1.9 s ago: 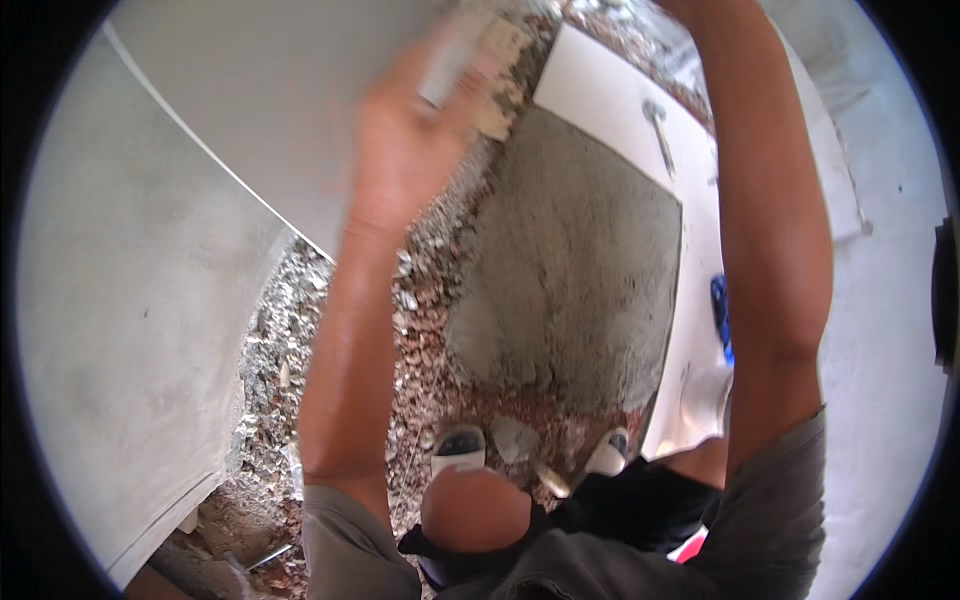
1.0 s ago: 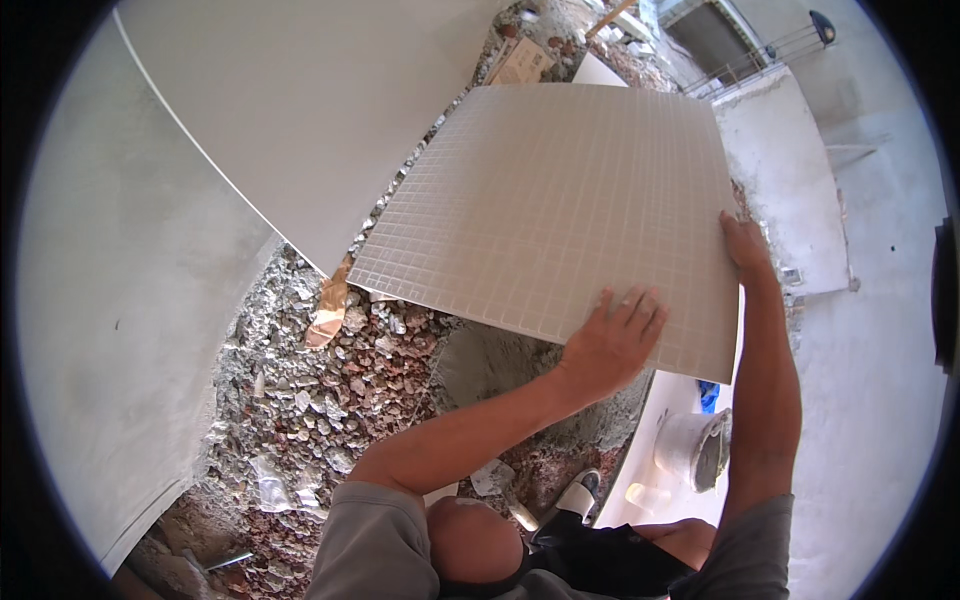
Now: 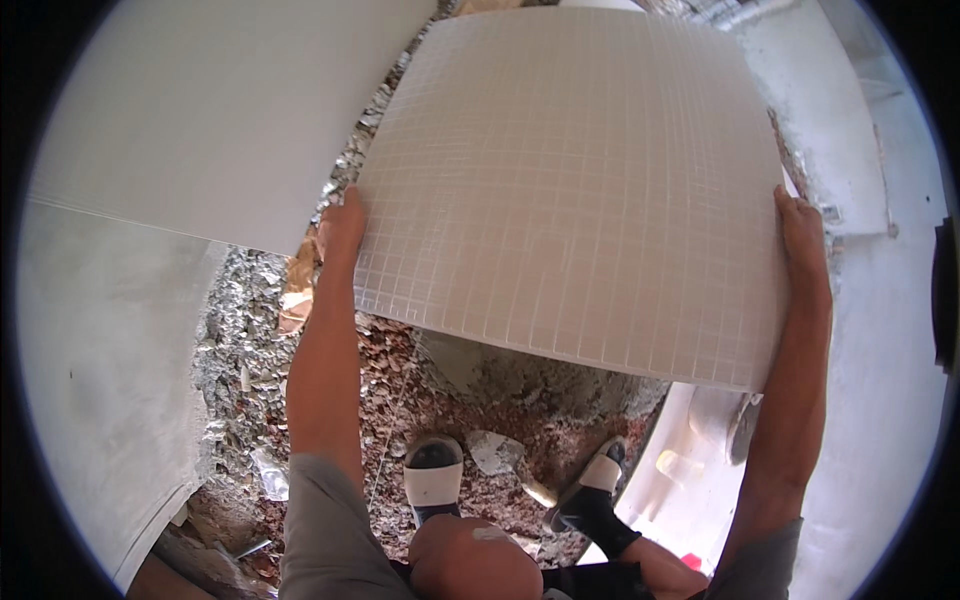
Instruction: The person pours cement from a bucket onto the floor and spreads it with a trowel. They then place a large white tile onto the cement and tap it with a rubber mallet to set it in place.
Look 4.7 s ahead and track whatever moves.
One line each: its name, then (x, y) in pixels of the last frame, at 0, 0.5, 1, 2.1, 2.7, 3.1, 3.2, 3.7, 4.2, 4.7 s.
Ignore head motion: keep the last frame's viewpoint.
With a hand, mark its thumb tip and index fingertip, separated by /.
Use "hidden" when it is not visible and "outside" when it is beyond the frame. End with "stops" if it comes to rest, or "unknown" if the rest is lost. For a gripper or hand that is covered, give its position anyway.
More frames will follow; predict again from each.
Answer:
large white glossy tile: (570, 187) (750, 322) hidden hidden (867, 498) hidden hidden (871, 283) (860, 380) (659, 268)
left hand: (354, 189)/(340, 214) (432, 221)/(436, 234) unknown
right hand: (781, 190)/(775, 209) (890, 379)/(875, 380) unknown

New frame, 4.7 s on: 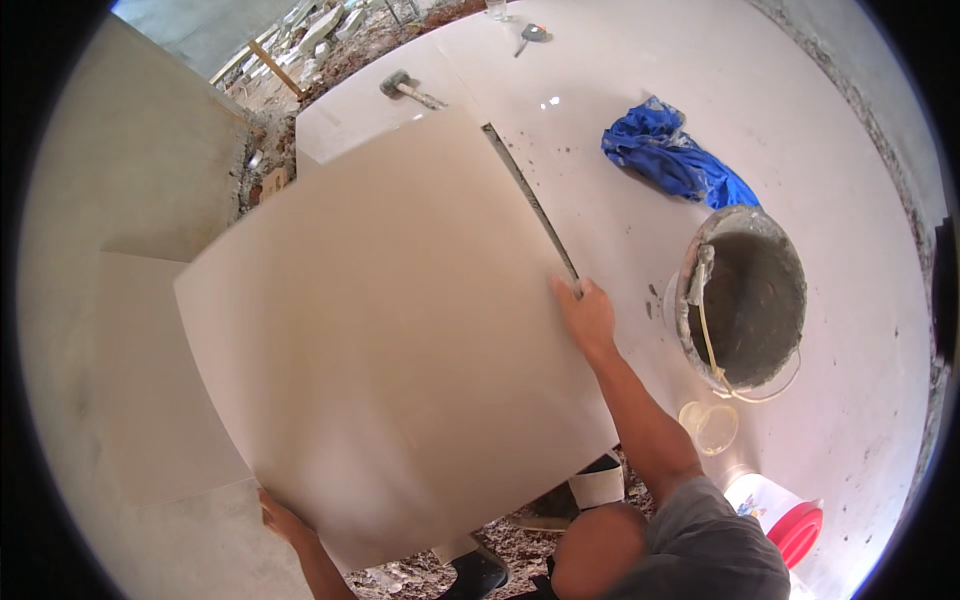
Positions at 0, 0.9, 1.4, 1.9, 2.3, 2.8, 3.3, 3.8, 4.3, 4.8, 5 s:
large white glossy tile: (398, 330) (450, 305) (452, 307) (458, 307) (457, 307) (461, 306) (461, 294) (449, 298) (441, 286) (448, 279) (439, 284)
left hand: (259, 490)/(273, 483) (299, 390)/(318, 397) (298, 379)/(319, 387) (302, 379)/(318, 389) (314, 372)/(329, 382) (324, 367)/(332, 382) (326, 366)/(332, 381) (384, 371)/(353, 347) (477, 357)/(434, 324) (456, 273)/(421, 249) (458, 247)/(422, 223)
right hand: (553, 281)/(575, 295) (557, 229)/(582, 233) (553, 227)/(581, 232) (552, 225)/(581, 229) (556, 226)/(579, 233) (555, 229)/(578, 235) (525, 245)/(549, 226) (499, 304)/(516, 269) (551, 376)/(565, 340) (504, 257)/(527, 223) (492, 212)/(514, 180)

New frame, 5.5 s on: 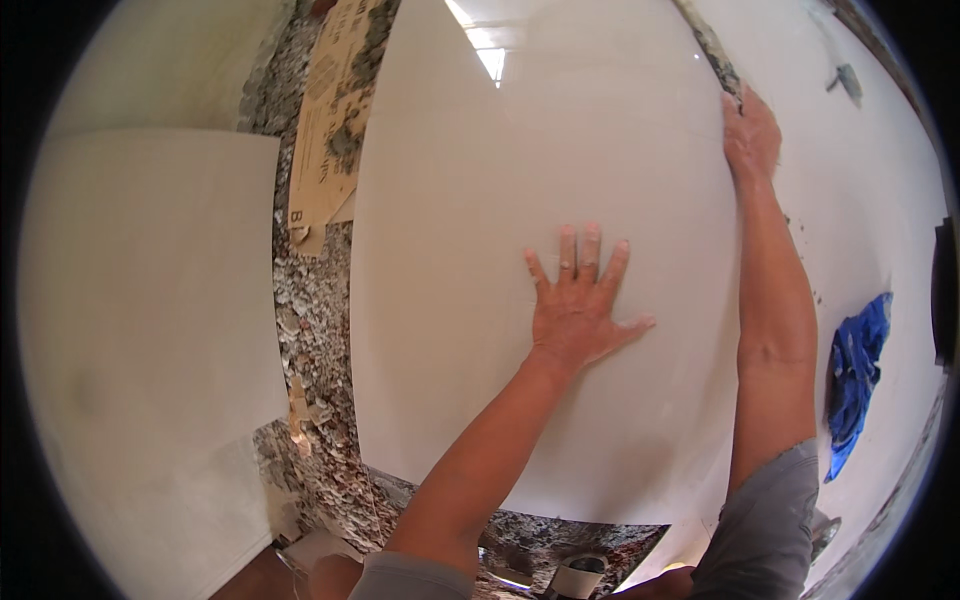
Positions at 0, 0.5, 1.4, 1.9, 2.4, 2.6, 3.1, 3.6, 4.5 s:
rubber mallet with wooden handle: (699, 30) (758, 178) (660, 507) (663, 512) (664, 519) (665, 516) (671, 514) (669, 487) (450, 288)
left hand: (647, 324)/(619, 241) (640, 308)/(611, 230) (565, 443)/(556, 386) (573, 452)/(560, 383) (575, 451)/(563, 385) unknown
right hand: (724, 97)/(747, 84) (752, 236)/(765, 232) (624, 523)/(630, 512) (619, 530)/(631, 521) (622, 537)/(632, 530) (626, 529)/(636, 523) (639, 525)/(650, 510) (645, 493)/(658, 483) (536, 325)/(565, 321)

